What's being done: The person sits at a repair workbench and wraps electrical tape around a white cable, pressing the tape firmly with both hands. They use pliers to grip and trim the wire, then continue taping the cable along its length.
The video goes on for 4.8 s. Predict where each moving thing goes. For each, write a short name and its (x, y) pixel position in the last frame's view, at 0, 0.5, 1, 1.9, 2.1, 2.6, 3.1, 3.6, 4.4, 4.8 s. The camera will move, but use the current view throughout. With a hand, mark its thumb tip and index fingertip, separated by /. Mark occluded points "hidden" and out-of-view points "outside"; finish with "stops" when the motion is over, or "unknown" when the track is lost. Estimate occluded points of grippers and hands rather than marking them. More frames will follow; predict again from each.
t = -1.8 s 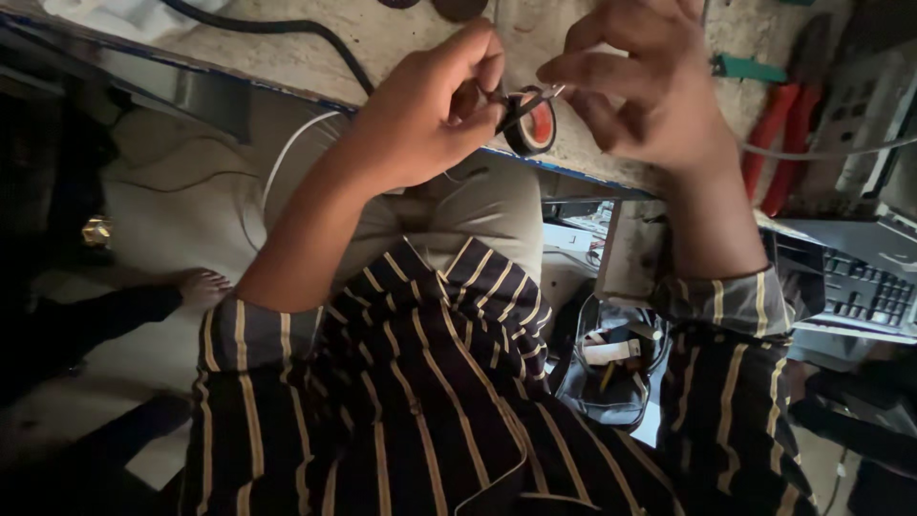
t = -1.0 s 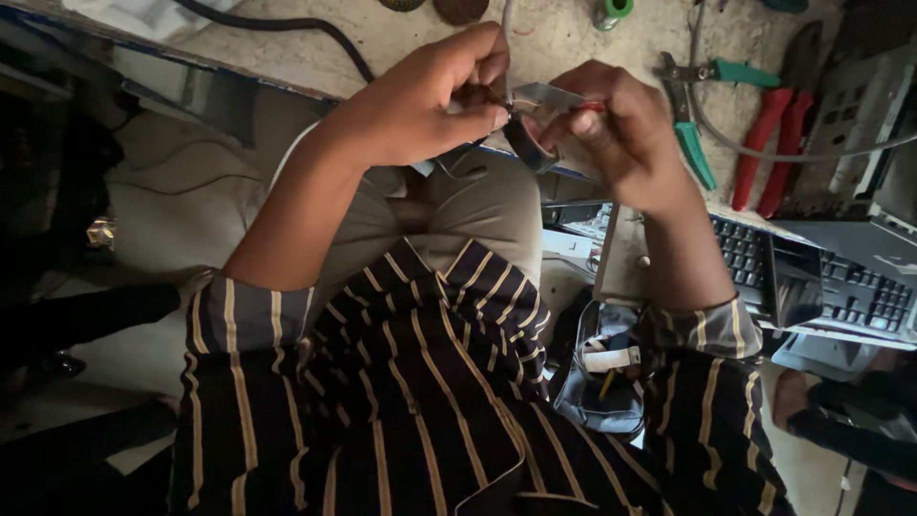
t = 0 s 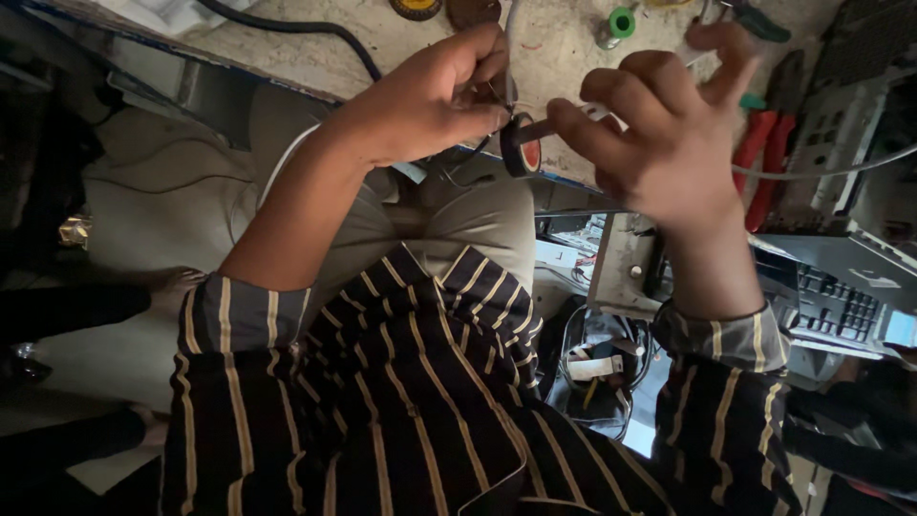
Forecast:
black electrical tape roll: (521, 146) (544, 135) (546, 124) (538, 104) (542, 105) (542, 104) (535, 100) stops
folding blade with red and white handle: (590, 115) (600, 102) (620, 99) (660, 75) (646, 82) (613, 97) (547, 163) (515, 171) (501, 172) (509, 171)
white cable spliced to black lead: (510, 79) (532, 77) (548, 60) (520, 48) (528, 52) (529, 44) (534, 69) (509, 54) stops
left hand: (508, 121)/(487, 91) (523, 114)/(508, 83) (538, 99)/(533, 63) (519, 81)/(496, 48) (518, 84)/(505, 50) (524, 86)/(505, 49) (525, 111)/(511, 75) (506, 92)/(487, 61) (488, 99)/(482, 65) (492, 102)/(484, 64)
right hand: (597, 131)/(562, 114) (604, 125)/(593, 105) (599, 116)/(604, 73) (674, 68)/(674, 62) (655, 93)/(652, 96) (597, 93)/(613, 66) (545, 158)/(579, 136) (525, 147)/(554, 108) (503, 139)/(518, 99) (508, 135)/(523, 96)

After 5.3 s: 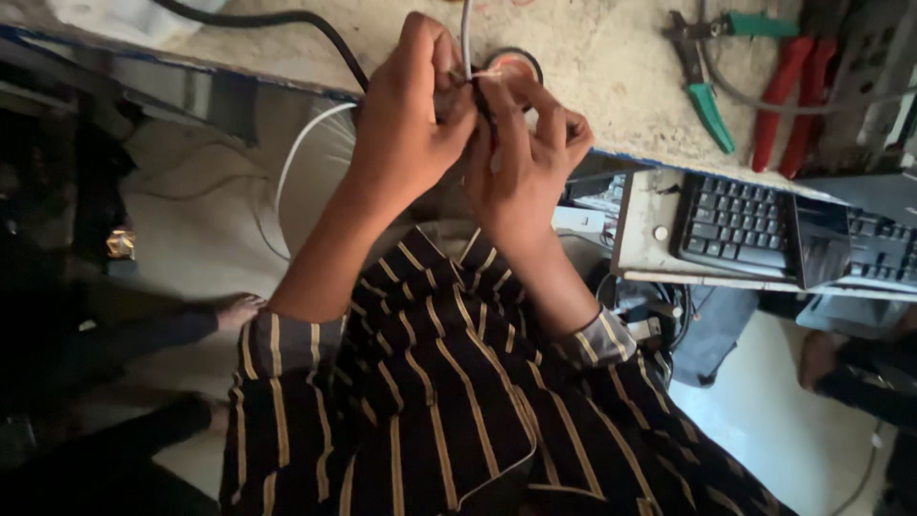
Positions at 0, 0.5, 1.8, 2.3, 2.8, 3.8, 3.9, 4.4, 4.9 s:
folding blade with red and white handle: (547, 154) (607, 130) (662, 80) stops
white cable spliced to black lead: (466, 52) (454, 35) (422, 25) (435, 37) (438, 35) (446, 42) (455, 70) (466, 97) (462, 103)
left hand: (472, 89)/(439, 66) (461, 70)/(426, 46) (436, 72)/(397, 34) (446, 80)/(405, 41) (442, 77)/(397, 50) (447, 82)/(409, 28) (447, 85)/(416, 27) (444, 103)/(421, 46) (434, 111)/(391, 50)
right hand: (489, 122)/(492, 77) (626, 121)/(657, 74) unknown

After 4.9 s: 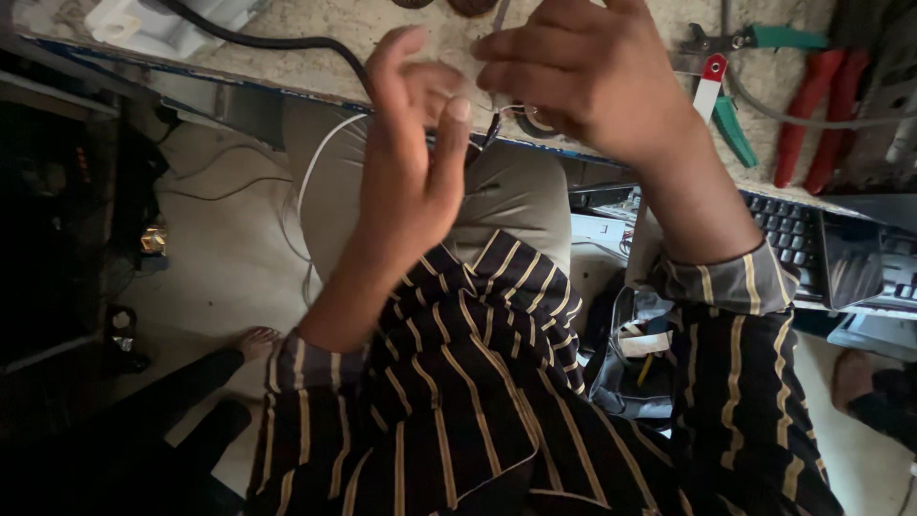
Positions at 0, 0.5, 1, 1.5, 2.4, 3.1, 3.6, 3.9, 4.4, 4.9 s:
white cable spliced to black lead: (496, 103) (496, 101) (496, 103) (494, 104) (508, 104) (510, 97) (510, 106) (509, 108) (513, 103) (513, 96)
left hand: (468, 111)/(427, 47) (506, 124)/(487, 114) (510, 129)/(482, 112) (495, 118)/(482, 108) (467, 144)/(464, 117) (478, 154)/(487, 147) (459, 149)/(465, 145) (454, 145)/(456, 150) (454, 152)/(461, 134) (487, 134)/(476, 124)
right hand: (528, 93)/(505, 76) (526, 99)/(506, 77) (523, 99)/(506, 78) (530, 94)/(507, 80) (551, 93)/(518, 83) (549, 80)/(518, 71) (544, 84)/(523, 80) (537, 96)/(520, 87) (549, 87)/(524, 73) (544, 88)/(515, 68)

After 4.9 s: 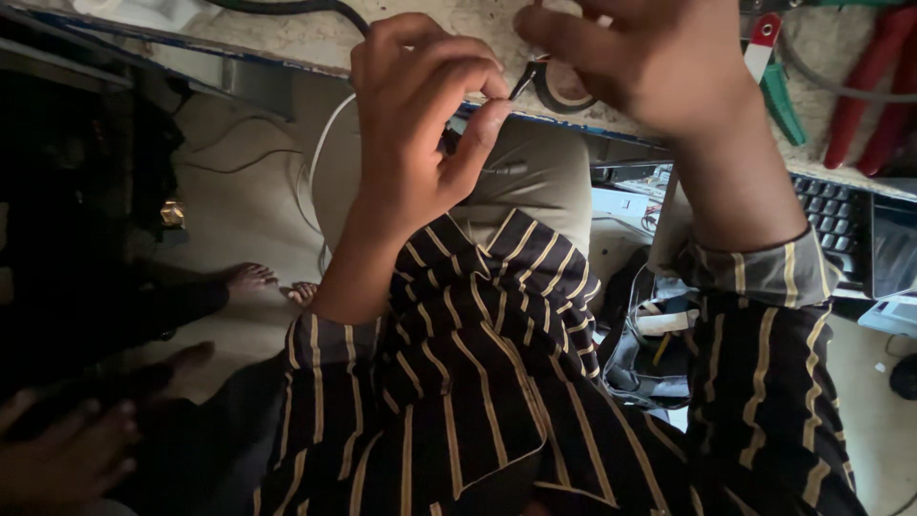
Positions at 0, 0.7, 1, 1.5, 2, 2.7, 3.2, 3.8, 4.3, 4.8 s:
white cable spliced to black lead: (536, 60) (516, 39) (517, 42) (513, 38) (515, 40) (509, 32) stops
left hand: (506, 105)/(494, 94) (517, 97)/(508, 92) (518, 102)/(500, 99) (504, 109)/(495, 103) (489, 100)/(480, 84) (495, 88)/(507, 72) (464, 79)/(493, 61) (478, 86)/(480, 70) (480, 81)/(476, 68) (481, 77)/(468, 63)
right hand: (572, 50)/(540, 26) (557, 103)/(559, 54) (527, 93)/(543, 40) (525, 100)/(541, 42) (527, 85)/(549, 18) (527, 87)/(560, 2) (523, 86)/outside (524, 91)/outside (523, 91)/outside (521, 85)/outside

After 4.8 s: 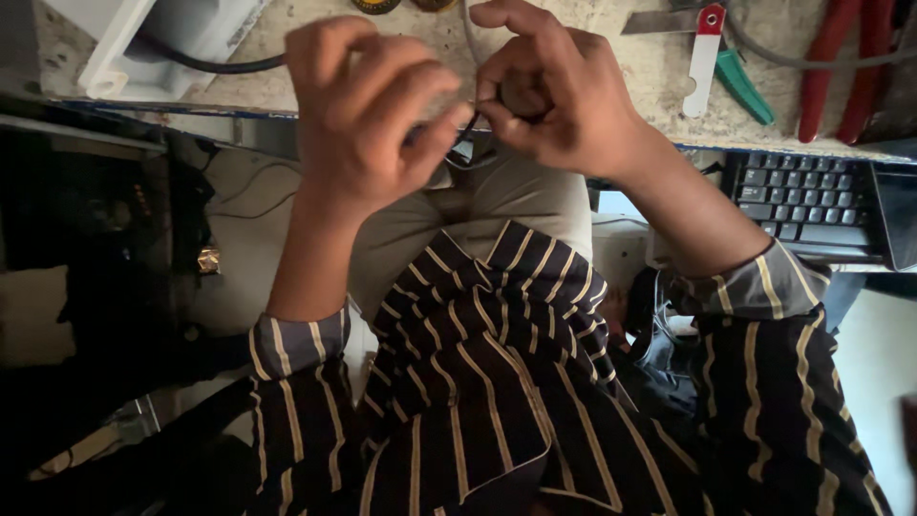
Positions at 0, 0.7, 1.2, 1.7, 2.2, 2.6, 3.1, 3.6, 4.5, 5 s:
white cable spliced to black lead: (473, 50) (471, 47) (471, 51) (470, 40) (471, 43) (474, 25) (485, 27) (487, 25) (493, 46) (487, 25)
left hand: (451, 99)/(437, 88) (436, 109)/(462, 90) (433, 103)/(443, 82) (442, 100)/(457, 84) (432, 105)/(457, 85) (452, 87)/(461, 69) (467, 76)/(454, 33) (453, 97)/(446, 83) (475, 66)/(466, 57) (471, 40)/(463, 27)
right hand: (496, 102)/(494, 18) (493, 105)/(498, 6) (494, 105)/(495, 9) (496, 108)/(496, 4) (494, 105)/(495, 5) (497, 100)/outside (503, 75)/outside (508, 71)/outside (507, 72)/outside (510, 72)/outside

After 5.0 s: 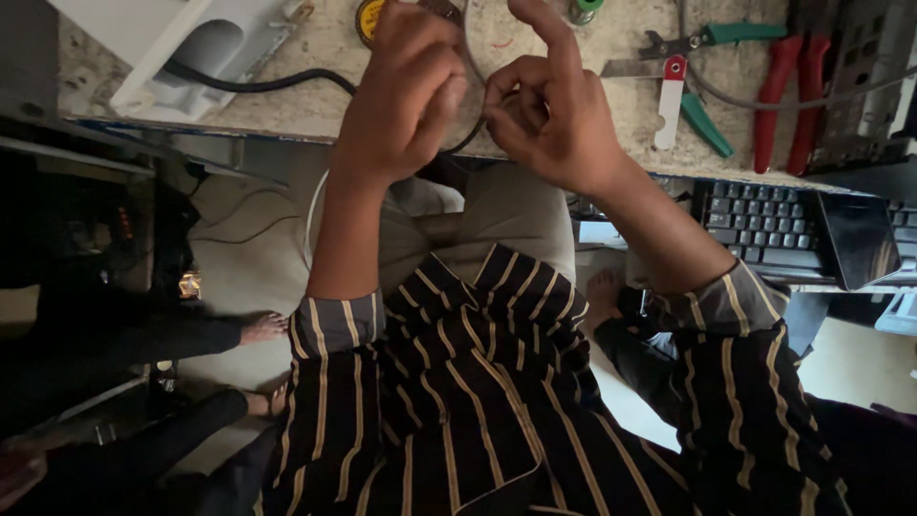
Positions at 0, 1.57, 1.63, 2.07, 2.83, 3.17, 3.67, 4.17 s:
left hand: (466, 89)/(459, 77) (342, 56)/(380, 48) (338, 66)/(377, 55) (330, 82)/(381, 67) (326, 86)/(360, 80) (320, 99)/(359, 72) (323, 91)/(367, 76) (366, 90)/(378, 89)
right hand: (498, 116)/(529, 12) (736, 500)/(601, 463) (724, 495)/(590, 459) outside/(596, 495) (705, 480)/(598, 415) outside/(534, 463) (447, 426)/(438, 401) (501, 249)/(521, 233)

